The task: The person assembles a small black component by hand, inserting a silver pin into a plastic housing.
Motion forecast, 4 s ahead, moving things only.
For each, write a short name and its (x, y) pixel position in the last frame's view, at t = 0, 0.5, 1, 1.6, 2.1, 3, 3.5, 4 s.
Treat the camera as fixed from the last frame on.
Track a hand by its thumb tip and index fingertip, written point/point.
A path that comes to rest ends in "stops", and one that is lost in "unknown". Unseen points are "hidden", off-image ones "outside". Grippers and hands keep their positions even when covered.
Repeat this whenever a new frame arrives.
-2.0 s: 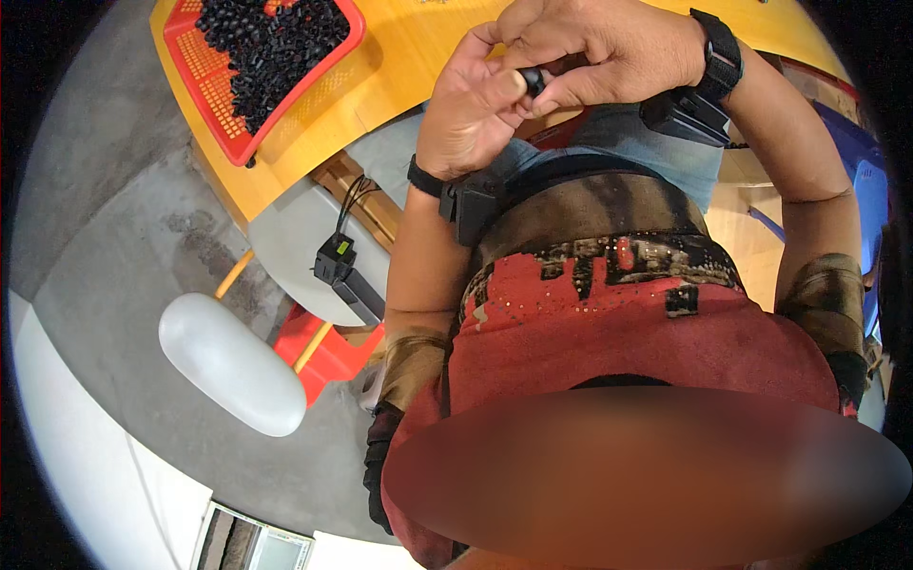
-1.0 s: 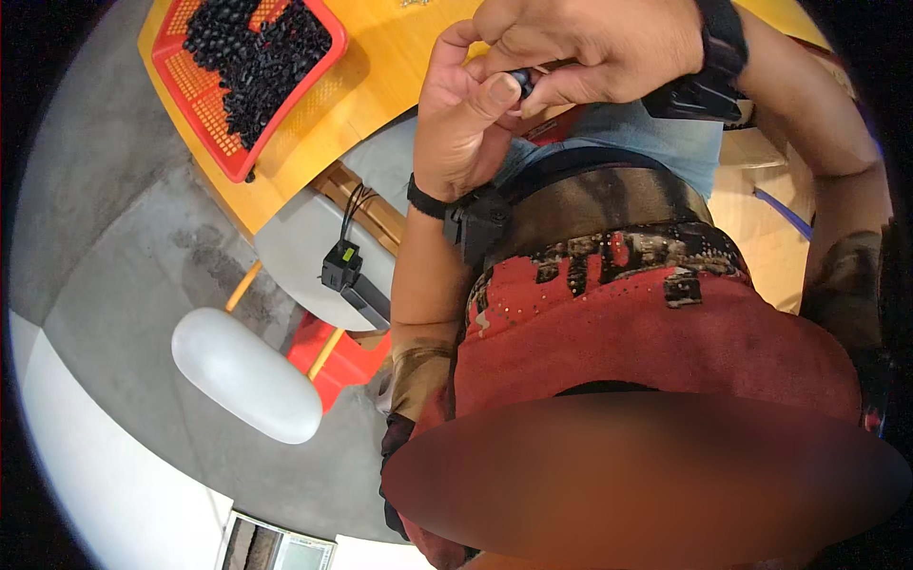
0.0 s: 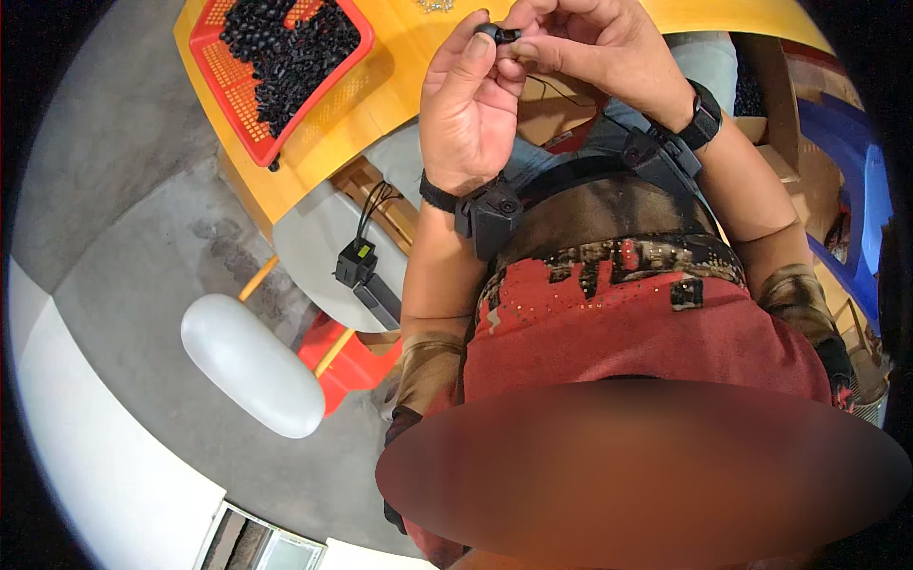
round black plastic housing: (488, 33) (495, 36) (508, 34) (503, 34) (501, 39) (519, 75) (523, 82) (511, 64)
small black plastic insert: (511, 34) (533, 27) (537, 32) (532, 33) (528, 45) hidden hidden hidden
left hand: (468, 48)/(472, 16) (465, 44)/(480, 25) (473, 35)/(494, 21) (467, 42)/(483, 27) (499, 46)/(485, 21) (498, 77)/(478, 29) (510, 88)/(512, 32) (500, 68)/(491, 22)
right hand: (533, 61)/(520, 40) (543, 39)/(530, 21) (561, 52)/(554, 35) (549, 54)/(543, 35) (528, 53)/(530, 38) (541, 110)/(496, 92) (532, 108)/(500, 89) (525, 84)/(487, 63)

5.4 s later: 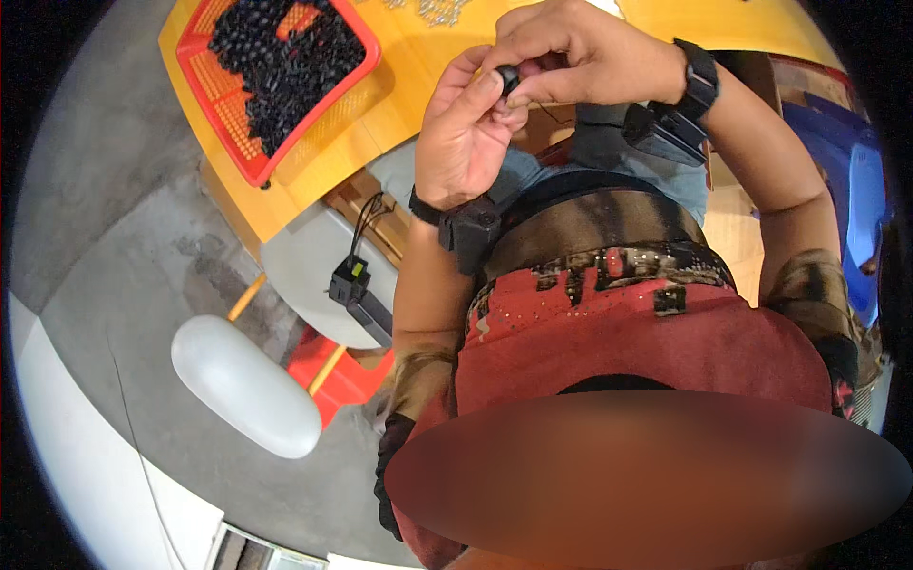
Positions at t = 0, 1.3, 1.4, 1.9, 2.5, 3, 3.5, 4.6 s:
small silver pin: hidden hidden hidden hidden hidden (520, 12) (514, 33) hidden
left hand: (480, 80)/(495, 49) (406, 65)/(398, 57) (414, 59)/(406, 50) (449, 62)/(445, 47) (464, 61)/(460, 45) (446, 75)/(450, 58) (232, 113)/(234, 103) (381, 123)/(382, 100)
right hand: (511, 107)/(480, 88) (573, 24)/(572, 13) (582, 14)/(583, 2) outside outside (527, 8)/(524, 1) (521, 32)/(519, 22) (528, 32)/(531, 27)

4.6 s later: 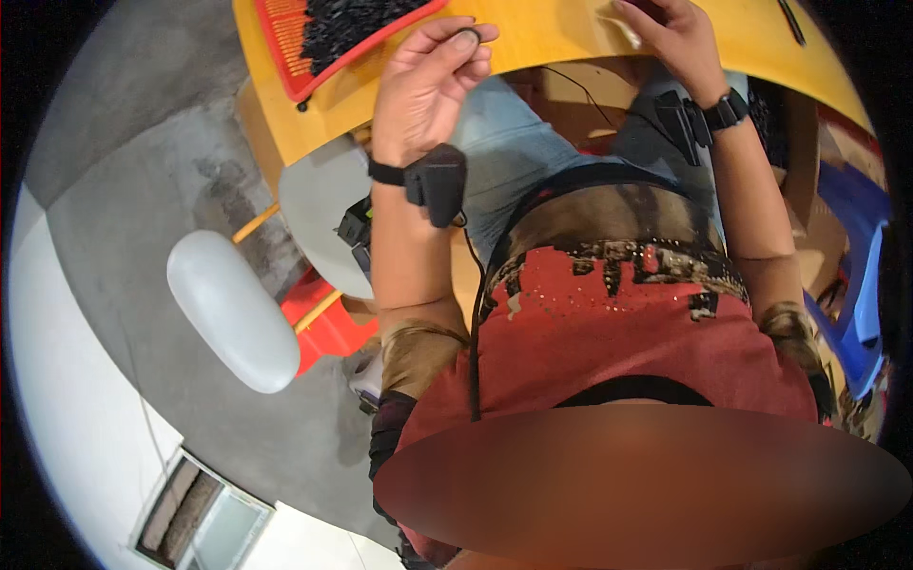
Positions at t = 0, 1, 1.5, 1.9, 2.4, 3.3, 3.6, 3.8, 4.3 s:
round black plastic housing: (468, 36) (564, 28) (567, 33) (569, 35) (567, 30) (561, 15) (554, 16) (548, 19) (543, 13)
small silver pin: hidden hidden (596, 36) (598, 37) (599, 34) (568, 23) (558, 20) (552, 21) (547, 16)
left hand: (458, 38)/(464, 17) (561, 41)/(554, 11) (576, 47)/(564, 19) (571, 45)/(563, 17) (547, 30)/(556, 11) (539, 13)/outside (532, 19)/(547, 4) (528, 20)/(538, 4) (521, 17)/outside
right hand: (616, 4)/(619, 1) (602, 37)/(604, 29) (601, 41)/(603, 30) (603, 44)/(605, 34) (607, 41)/(601, 28) (596, 40)/outside (603, 27)/outside (664, 8)/outside outside

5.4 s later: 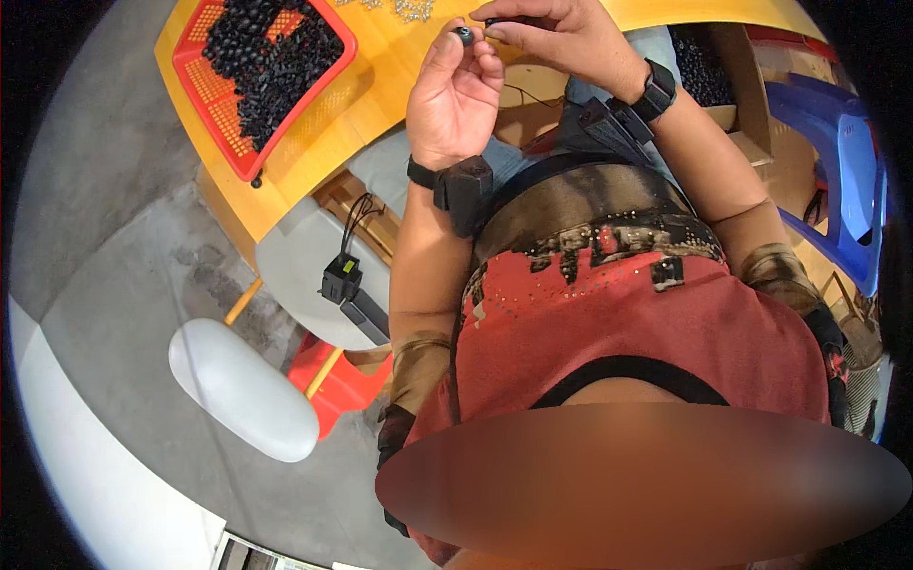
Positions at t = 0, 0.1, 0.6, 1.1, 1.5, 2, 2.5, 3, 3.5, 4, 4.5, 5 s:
round black plastic housing: (461, 36) (469, 36) (491, 43) (486, 48) (495, 46) (498, 47) (500, 47) (513, 51) (521, 57) (508, 53) (503, 54) (519, 59)
small black plastic insert: (492, 21) (497, 28) (517, 38) (510, 39) (513, 43) (531, 45) (521, 49) (533, 52) (545, 65) (525, 60) (519, 60) (535, 67)
left hand: (440, 41)/(450, 22) (443, 43)/(454, 24) (462, 48)/(476, 30) (458, 51)/(473, 32) (473, 49)/(489, 28) unknown
right hand: (492, 31)/(475, 18) (497, 40)/(473, 21) (522, 42)/(505, 29) (523, 47)/(510, 34) (522, 53)/(519, 38) (539, 54)/(539, 38) (527, 56)/(530, 38) (537, 61)/(532, 48) (545, 78)/(538, 61) (531, 69)/(528, 54) (524, 68)/(521, 57) (539, 80)/(538, 60)

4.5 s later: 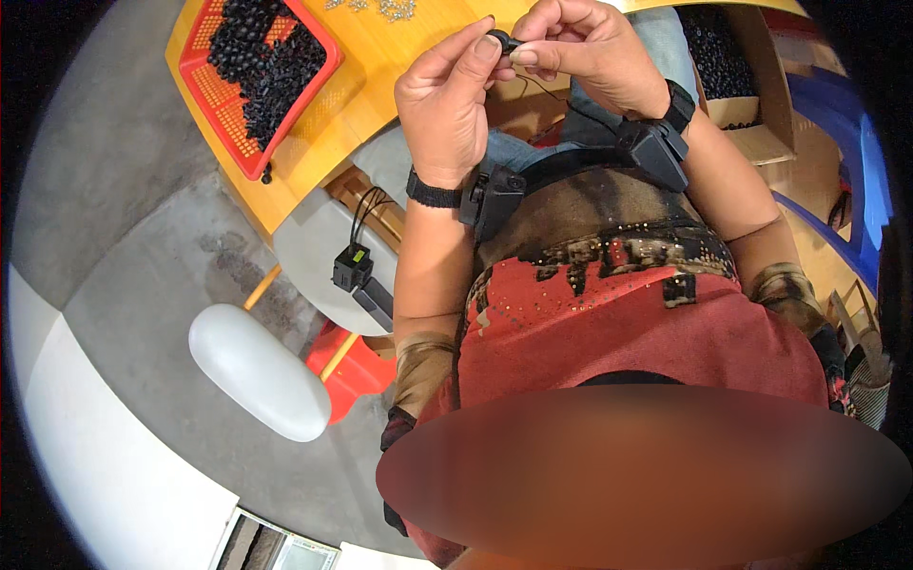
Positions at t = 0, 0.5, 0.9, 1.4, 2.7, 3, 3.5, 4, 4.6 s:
round black plastic housing: (498, 40) (514, 45) (526, 58) (534, 70) (522, 103) (506, 79) (461, 42) (470, 33) (469, 34)
small black plastic insert: (515, 46) (531, 53) (543, 71) hidden hidden hidden (475, 44) (489, 33) (489, 36)
left hand: (483, 45)/(484, 19) (502, 54)/(483, 19) (511, 56)/(471, 10) (521, 71)/(508, 25) (499, 104)/(496, 43) (492, 76)/(481, 27) (438, 58)/(446, 23) (445, 48)/(451, 20) (451, 49)/(451, 19)
right hand: (521, 54)/(518, 42) (535, 66)/(534, 44) (545, 95)/(490, 52) (553, 109)/(520, 90) (525, 131)/(523, 113) (515, 116)/(494, 92) (498, 70)/(485, 43) (497, 44)/(486, 28) (500, 50)/(490, 37)

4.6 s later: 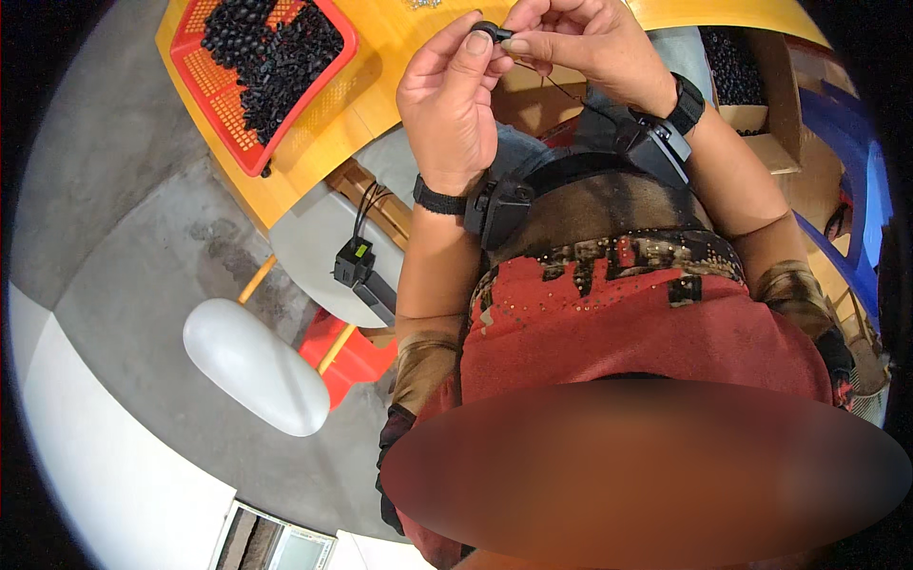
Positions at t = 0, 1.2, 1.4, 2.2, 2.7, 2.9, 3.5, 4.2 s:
round black plastic housing: (485, 31) (522, 65) (526, 68) (531, 95) (498, 58) (476, 49) (473, 43) (470, 37)
left hand: (467, 46)/(466, 15) (497, 64)/(475, 32) (501, 69)/(481, 37) (511, 93)/(504, 56) (483, 54)/(495, 22) (459, 60)/(472, 27) (458, 44)/(466, 27) (446, 39)/(472, 24)
right hand: (515, 49)/(506, 35) (531, 103)/(490, 79) (533, 107)/(495, 82) (538, 139)/(507, 126) (507, 89)/(469, 58) (493, 69)/(478, 40) (490, 44)/(469, 25) (479, 48)/(469, 22)

